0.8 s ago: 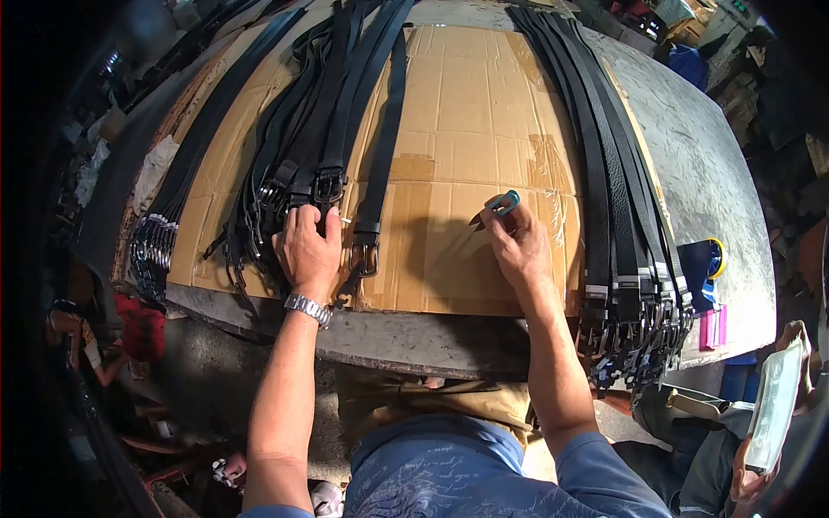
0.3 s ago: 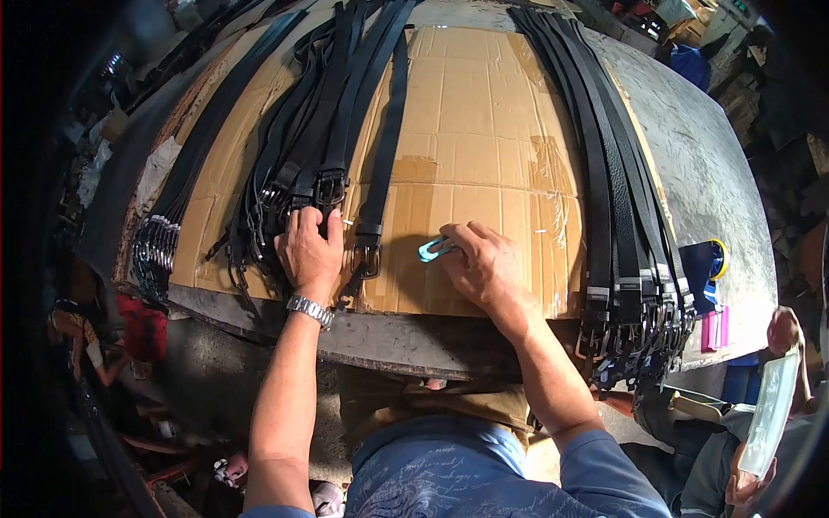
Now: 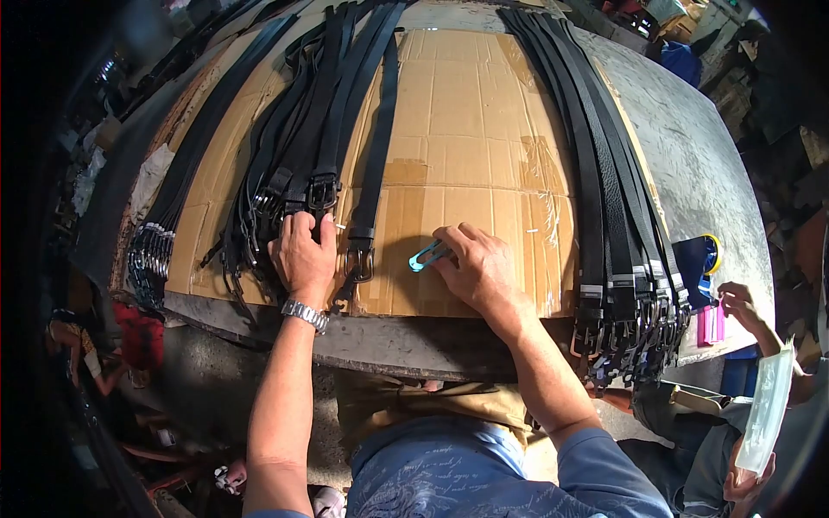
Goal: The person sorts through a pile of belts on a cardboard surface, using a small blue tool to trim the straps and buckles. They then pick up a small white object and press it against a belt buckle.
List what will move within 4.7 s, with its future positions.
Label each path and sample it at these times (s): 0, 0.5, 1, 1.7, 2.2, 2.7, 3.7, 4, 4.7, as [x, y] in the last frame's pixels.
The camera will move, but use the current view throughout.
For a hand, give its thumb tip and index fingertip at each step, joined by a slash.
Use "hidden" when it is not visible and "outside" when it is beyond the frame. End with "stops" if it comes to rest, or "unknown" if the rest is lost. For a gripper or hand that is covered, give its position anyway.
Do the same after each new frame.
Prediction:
small blue thread snips: [429, 255] [536, 202] [560, 216] [560, 223] [560, 222] [518, 216] [468, 220] [469, 222] [425, 213]
small white plastic piece: [341, 225] [340, 227] [339, 225] [340, 225] [340, 227] [339, 226] [416, 236] [418, 240] [380, 232]
left hand: [327, 216]/[311, 226] [327, 217]/[311, 226] [326, 217]/[310, 226] [326, 216]/[310, 226] [326, 215]/[309, 226] [326, 215]/[311, 227] [428, 241]/[415, 228] [420, 245]/[413, 225] [378, 229]/[369, 223]
right hand: [439, 259]/[440, 239] [520, 195]/[519, 198] [543, 215]/[550, 216] [541, 222]/[546, 224] [539, 222]/[544, 225] [498, 217]/[495, 216] [446, 225]/[447, 232] [448, 225]/[446, 226] [422, 216]/[424, 209]

